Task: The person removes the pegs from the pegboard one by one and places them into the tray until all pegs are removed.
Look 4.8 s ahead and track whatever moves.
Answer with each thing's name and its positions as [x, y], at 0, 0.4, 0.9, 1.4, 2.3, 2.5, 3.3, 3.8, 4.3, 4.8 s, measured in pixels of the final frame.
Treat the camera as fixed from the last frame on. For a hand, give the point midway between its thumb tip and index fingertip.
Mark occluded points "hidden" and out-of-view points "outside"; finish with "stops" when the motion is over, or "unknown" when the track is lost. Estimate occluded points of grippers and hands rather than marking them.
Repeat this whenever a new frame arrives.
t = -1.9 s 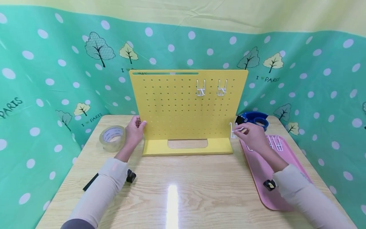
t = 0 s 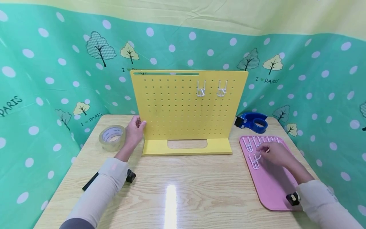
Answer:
white wire peg hook: [201, 90] [201, 90] [201, 90] [201, 90] [201, 90] [202, 90] [219, 118] [243, 131] [259, 145] [265, 159]
right hand: [258, 153] [252, 135] [224, 116] [202, 94] [199, 88] [201, 88] [219, 118] [244, 132] [260, 146] [264, 160]

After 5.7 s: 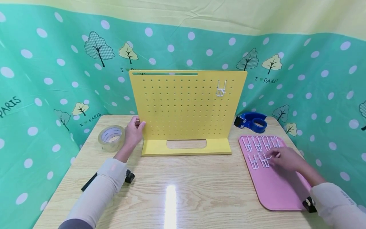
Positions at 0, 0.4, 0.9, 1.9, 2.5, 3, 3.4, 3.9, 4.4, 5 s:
white wire peg hook: [221, 90] [221, 90] [221, 90] [221, 90] [221, 90] [223, 90] [235, 99] [255, 118] [269, 140] [275, 159]
right hand: [268, 159] [268, 141] [250, 117] [222, 89] [220, 88] [223, 88] [235, 98] [255, 118] [269, 139] [274, 160]

